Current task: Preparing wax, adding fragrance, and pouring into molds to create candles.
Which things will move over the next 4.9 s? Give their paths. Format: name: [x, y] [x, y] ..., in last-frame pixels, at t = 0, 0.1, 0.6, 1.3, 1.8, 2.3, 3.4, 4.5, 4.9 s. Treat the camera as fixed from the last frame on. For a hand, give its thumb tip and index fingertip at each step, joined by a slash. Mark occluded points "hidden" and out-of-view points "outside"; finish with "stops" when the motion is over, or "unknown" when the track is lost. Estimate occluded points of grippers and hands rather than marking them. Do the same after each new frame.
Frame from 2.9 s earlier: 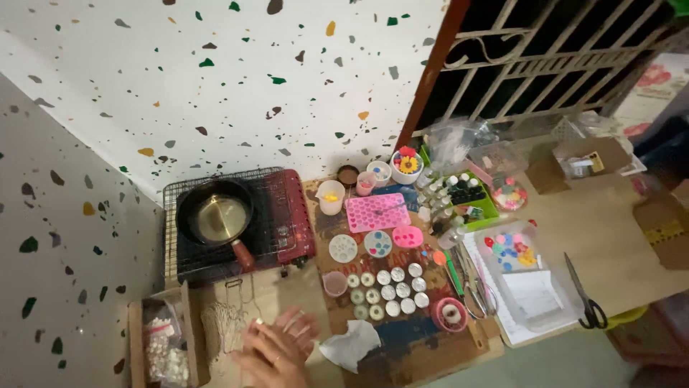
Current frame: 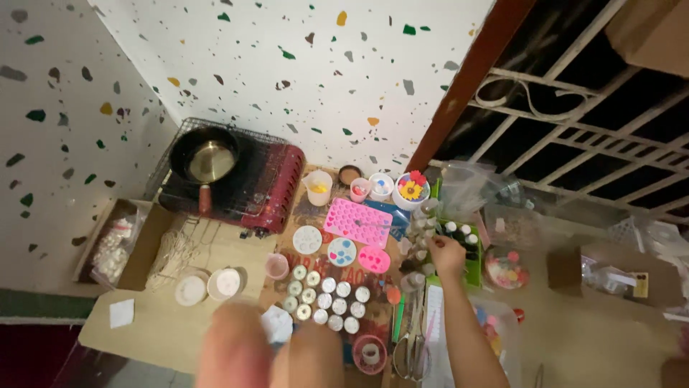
clear bottle with white label: hidden hidden [419, 225] [414, 236] [427, 237] hidden hidden hidden hidden
small labelled bottle of yellow oil: hidden hidden hidden hidden hidden [423, 242] [427, 213] [424, 223] hidden
left hand: [186, 382]/[291, 324] [173, 355]/[279, 304] [241, 263]/[282, 241] [293, 257]/[317, 243] [265, 261]/[287, 247] [278, 261]/[301, 246] [295, 250]/[313, 240] [282, 246]/[303, 237] [281, 243]/[300, 233]
right hand: [428, 238]/[437, 239] [428, 241]/[434, 241] [456, 212]/[451, 209] [455, 213]/[448, 209] [443, 233]/[445, 229] [430, 235]/[435, 234] [464, 202]/[459, 202] [429, 216]/[441, 222] [461, 200]/[464, 207]

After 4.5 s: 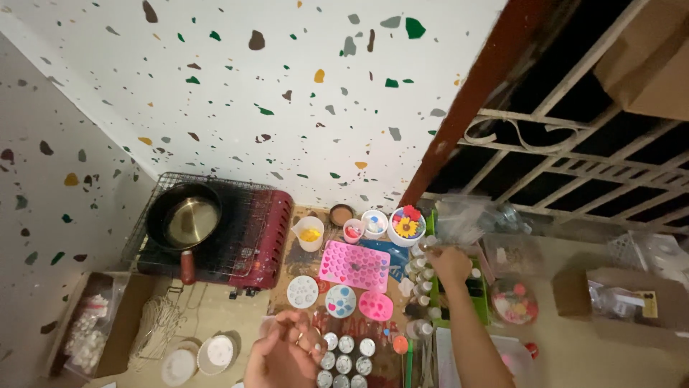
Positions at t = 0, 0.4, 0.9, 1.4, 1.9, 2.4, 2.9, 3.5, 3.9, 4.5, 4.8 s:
clear fragrance bottle with yellow oil and white label: hidden hidden hidden hidden hidden hidden [419, 309] [457, 362] [450, 383] outside outside
small clear bottle with white label: hidden [442, 245] [449, 242] [443, 247] [419, 262] hidden hidden hidden hidden hidden hidden
left hand: [273, 331]/[295, 316] [271, 327]/[292, 311] [285, 333]/[306, 316] [287, 333]/[308, 319] [276, 332]/[296, 315] [276, 332]/[296, 317] [279, 343]/[300, 327] [296, 374]/[317, 354] outside/[320, 370] outside/[380, 384] outside
right hand: [427, 253]/[440, 257] [458, 237]/[462, 242] [479, 225]/[478, 229] [460, 238]/[466, 237] [431, 256]/[434, 256] [431, 253]/[436, 252] [431, 316]/[433, 305] [489, 365]/[477, 341] [451, 337]/[495, 372] [388, 369]/[425, 387] outside

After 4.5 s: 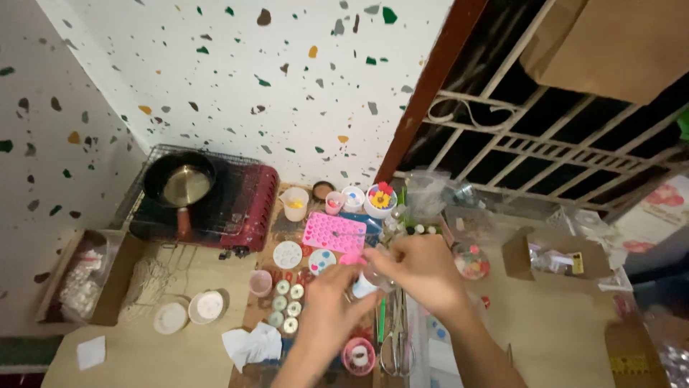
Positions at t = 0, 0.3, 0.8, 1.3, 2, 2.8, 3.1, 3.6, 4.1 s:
clear fragrance bottle with yellow oil and white label: [369, 280] [341, 282] [286, 296] [269, 293] [300, 291] [287, 292] [248, 292] [210, 295] [195, 293]
clear bottle cap: [383, 269] [350, 270] [314, 289] hidden hidden [353, 321] stops
clear plastic pipette: hidden hidden hidden hidden hidden [390, 261] [348, 287] [291, 295] [231, 294]
left hand: [377, 297]/[364, 274] [345, 303]/[341, 280] [284, 314]/[287, 290] [270, 311]/[266, 285] [306, 308]/[302, 288] [294, 304]/[288, 280] [253, 306]/[244, 278] [212, 311]/[203, 284] [196, 311]/[185, 284]
right hand: [370, 255]/[397, 274] [364, 286]/[343, 256] [331, 300]/[320, 283] [367, 316]/[373, 320] [406, 237]/[409, 227] [423, 264]/[418, 255] [392, 290]/[388, 275] [318, 296]/[319, 287] [243, 295]/[246, 300]

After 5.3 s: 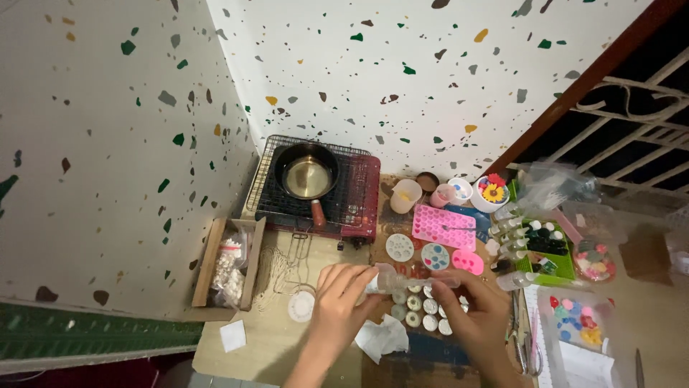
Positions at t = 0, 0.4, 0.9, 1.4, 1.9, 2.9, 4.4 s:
clear fragrance bottle with yellow oil and white label: [383, 281] [374, 274] [347, 269] [346, 272] [346, 272] [349, 272] [390, 267]
clear plastic pipette: [420, 281] [424, 271] [410, 270] [405, 271] [404, 271] [405, 272] [527, 278]
left hand: [377, 296]/[378, 270] [374, 281]/[371, 262] [351, 281]/[341, 263] [350, 284]/[340, 266] [351, 285]/[343, 267] [355, 282]/[346, 264] [394, 277]/[387, 259]
right hand: [435, 288]/[437, 275] [458, 272]/[456, 263] [424, 270]/[426, 266] [411, 268]/[412, 267] [414, 268]/[414, 269] [411, 268]/[414, 276] [548, 289]/[539, 293]

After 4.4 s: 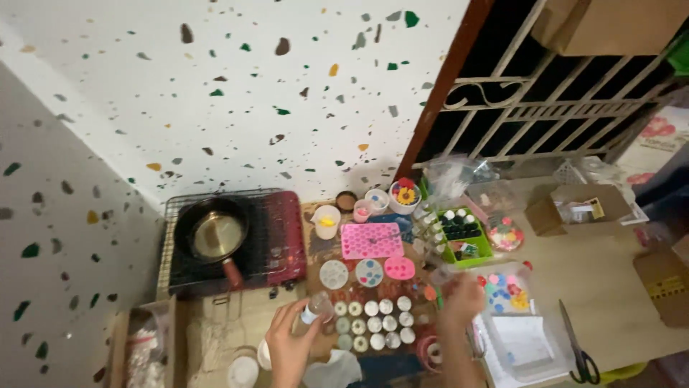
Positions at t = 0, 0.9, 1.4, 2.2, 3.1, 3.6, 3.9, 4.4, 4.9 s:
clear fragrance bottle with yellow oil and white label: [314, 310] [390, 296] [414, 296] [455, 302] [469, 267] [439, 260] hidden hidden hidden
clear bottle cap: [423, 319] [423, 319] [427, 308] [475, 299] hidden hidden hidden hidden hidden
clear plastic pipette: [449, 272] [464, 244] hidden hidden hidden hidden hidden hidden hidden
crumpled white tissue: [335, 371] [335, 371] [335, 371] [335, 371] [335, 371] [350, 359] [352, 359] [338, 363] [351, 347]
thin metal stirring tool: [384, 238] [384, 238] [384, 238] [384, 238] [384, 238] [384, 238] [384, 238] [390, 230] [338, 310]
left hand: [321, 319]/[309, 303] [400, 307]/[387, 291] [425, 305]/[408, 289] [450, 316]/[446, 293] [435, 323]/[427, 297] [332, 351]/[329, 346] [333, 353]/[322, 345] [318, 367]/[309, 360] [336, 330]/[317, 303]
right hand: [468, 276]/[462, 283] [470, 250]/[474, 246] [424, 312]/[427, 309] [478, 318]/[471, 306] [474, 273]/[474, 262] [452, 260]/[446, 246] [409, 240]/[409, 234] [399, 232]/[402, 230] [342, 311]/[340, 304]

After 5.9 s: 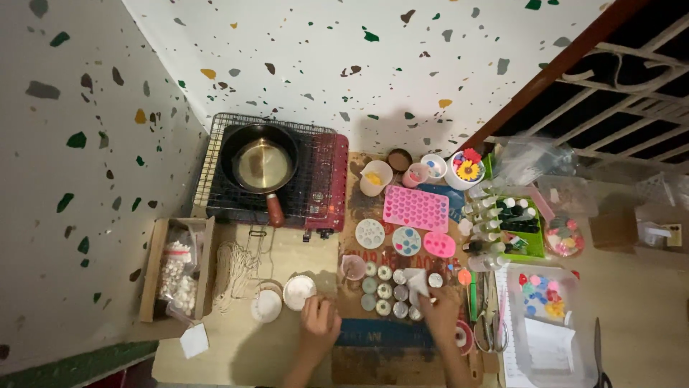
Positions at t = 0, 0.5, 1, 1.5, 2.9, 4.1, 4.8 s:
crumpled white tissue: [417, 285] [419, 317] [286, 355] [247, 335] stops
round white plastic lid: [266, 306] [266, 306] [266, 306] [258, 304] [266, 338] stops
left hand: [334, 312]/[334, 304] [360, 297]/[369, 294] [282, 354]/[279, 346] [248, 334]/[242, 348] [342, 282]/[343, 251] [351, 282]/[345, 251] [348, 281]/[344, 250]
right hand: [421, 296]/[427, 290] [425, 324]/[420, 302] [318, 349]/[314, 342] [260, 321]/[257, 289] [350, 260]/[352, 257] [347, 271]/[348, 268] [348, 269]/[353, 268]

